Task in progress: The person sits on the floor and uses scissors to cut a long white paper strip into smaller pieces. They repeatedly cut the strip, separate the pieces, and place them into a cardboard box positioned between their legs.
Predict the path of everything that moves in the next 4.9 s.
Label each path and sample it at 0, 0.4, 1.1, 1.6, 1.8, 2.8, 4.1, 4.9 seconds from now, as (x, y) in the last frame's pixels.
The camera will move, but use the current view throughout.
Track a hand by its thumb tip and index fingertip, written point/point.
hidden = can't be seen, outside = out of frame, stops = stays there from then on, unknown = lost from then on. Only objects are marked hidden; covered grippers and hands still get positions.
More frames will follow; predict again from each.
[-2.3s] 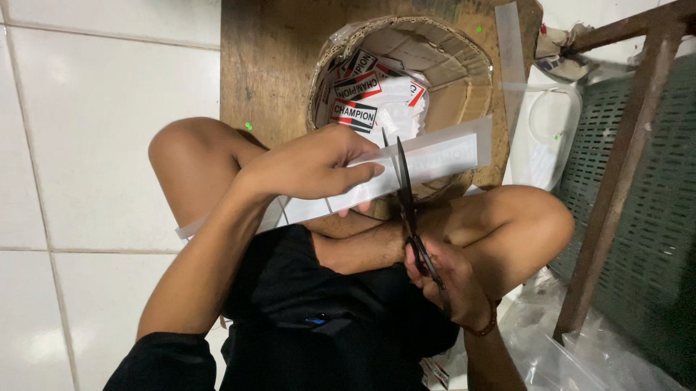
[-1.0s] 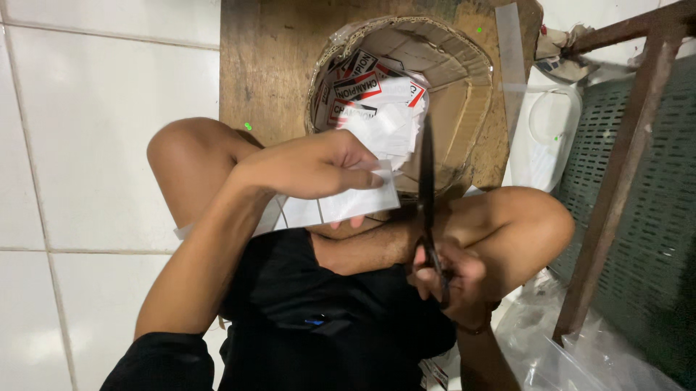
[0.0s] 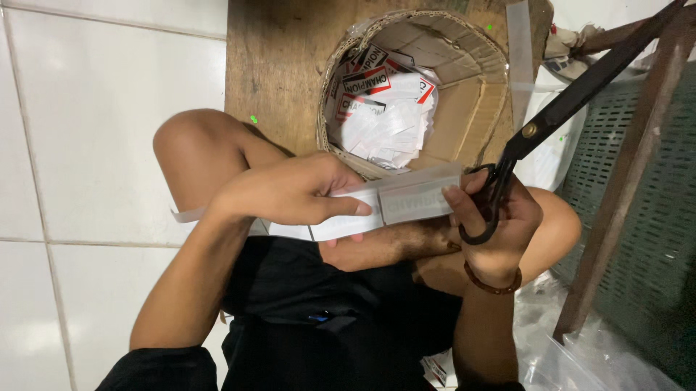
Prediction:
large black scissors: (530, 131) (578, 122) (609, 92) (617, 81) (613, 79) (628, 80) (450, 314) (418, 249)
long white label strip: (348, 220) (368, 220) (378, 235) (383, 240) (384, 238) (392, 248) (380, 179) (371, 189)
left hand: (361, 210)/(339, 223) (383, 209)/(367, 224) (385, 240)/(378, 241) (388, 232)/(387, 238) (385, 238)/(383, 243) (404, 238)/(370, 261) (387, 161)/(382, 174) (390, 171)/(371, 189)
right hand: (451, 183)/(469, 193) (484, 179)/(507, 182) (489, 174)/(523, 176) (497, 170)/(525, 169) (500, 168)/(526, 169) (502, 175)/(532, 176) outside (431, 312)/(408, 294)

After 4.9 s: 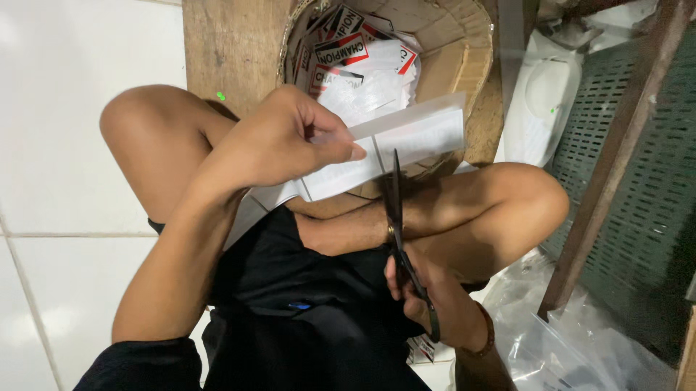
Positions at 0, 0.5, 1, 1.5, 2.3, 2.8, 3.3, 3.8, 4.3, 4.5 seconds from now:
large black scissors: (396, 234) (390, 214) (391, 212) (391, 213) (413, 150) (485, 118) (437, 219) (451, 213) (616, 118) (632, 124)
long white label strip: (343, 172) (342, 180) (340, 179) (340, 180) (344, 218) (342, 211) (343, 173) (375, 152) (419, 189) (423, 192)
left hand: (362, 151)/(343, 172) (367, 160)/(332, 177) (367, 162)/(343, 178) (364, 164)/(348, 178) (377, 195)/(379, 204) (345, 205)/(331, 218) (351, 164)/(290, 181) (359, 181)/(365, 187) (391, 233)/(400, 210) (384, 221)/(396, 213)
right hand: (408, 302)/(387, 281) (402, 289)/(391, 272) (401, 279)/(395, 271) (389, 271)/(401, 273) (383, 205)/(391, 217) (436, 176)/(451, 201) (444, 287)/(409, 259) (435, 275)/(421, 257) (456, 173)/(496, 192) (459, 179)/(500, 194)

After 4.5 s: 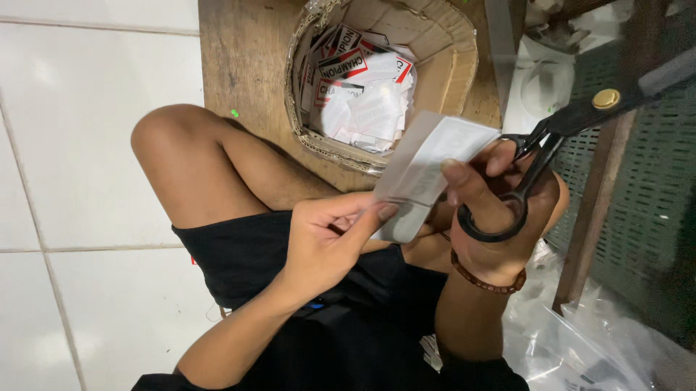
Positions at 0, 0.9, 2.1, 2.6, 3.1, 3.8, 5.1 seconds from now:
large black scissors: (604, 101) (478, 114) (571, 148) (596, 197) (618, 241) (630, 162) outside
long white label strip: (422, 179) (354, 179) (329, 157) (331, 157) (360, 205) (416, 184) (442, 189)
left hand: (387, 209)/(399, 201) (314, 154)/(327, 153) (317, 166)/(304, 164) (319, 165)/(305, 174) (354, 205)/(357, 202) (394, 234)/(406, 236) (401, 229)/(405, 222)
right hand: (454, 165)/(493, 177) (390, 203)/(430, 197) (447, 242)/(476, 253) unknown

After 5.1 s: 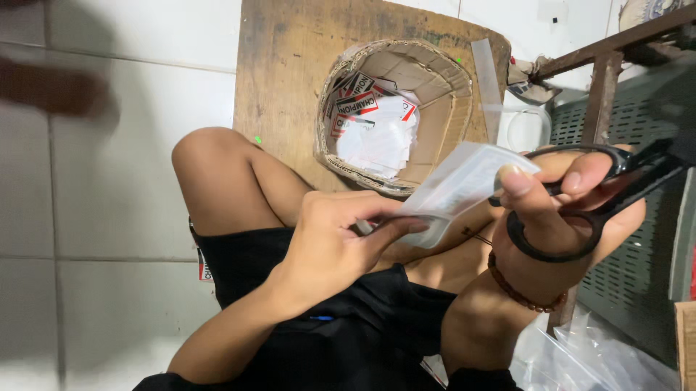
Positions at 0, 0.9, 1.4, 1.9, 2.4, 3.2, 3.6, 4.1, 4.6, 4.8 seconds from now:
large black scissors: (636, 174) (653, 160) (590, 156) (397, 248) (444, 197) (393, 140) (407, 119) (385, 118) (388, 118) (392, 121)
long white label strip: (451, 193) (448, 195) (398, 175) (377, 178) (377, 148) (307, 151) (281, 148) (302, 155) (300, 155) (314, 153)
left hand: (418, 226)/(421, 219) (416, 234)/(402, 239) (374, 196)/(355, 208) (368, 181)/(356, 191) (349, 175)/(340, 183) (284, 182)/(270, 193) (261, 183)/(249, 197) (281, 185)/(270, 195) (283, 184)/(271, 195) (291, 182)/(279, 196)
right hand: (514, 171)/(572, 196) (511, 165)/(577, 187) (504, 210)/(505, 210) (415, 311)/(399, 296) (422, 236)/(437, 225) (420, 178)/(421, 154) (434, 175)/(434, 150) (428, 159)/(419, 138) (426, 164)/(427, 140) (430, 165)/(430, 145)

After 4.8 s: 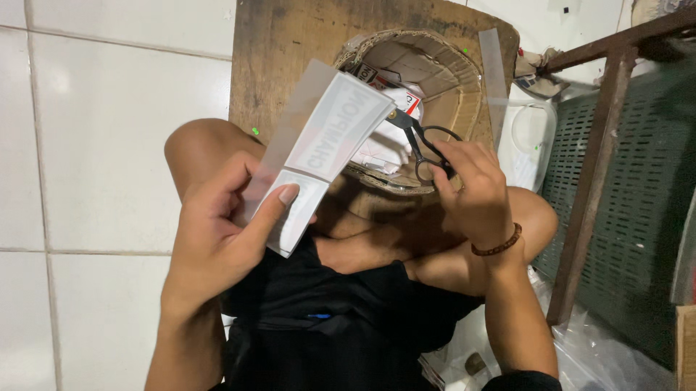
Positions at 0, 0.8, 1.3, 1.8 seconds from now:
large black scissors: (396, 117) (423, 137) (393, 113) (393, 113)
long white label strip: (315, 155) (348, 164) (386, 184) (404, 189)
left hand: (291, 186)/(278, 201) (318, 197)/(303, 209) (363, 214)/(351, 221) (369, 215)/(355, 235)
right hand: (434, 164)/(436, 143) (449, 160)/(451, 146) (446, 137)/(448, 143) (467, 141)/(470, 144)

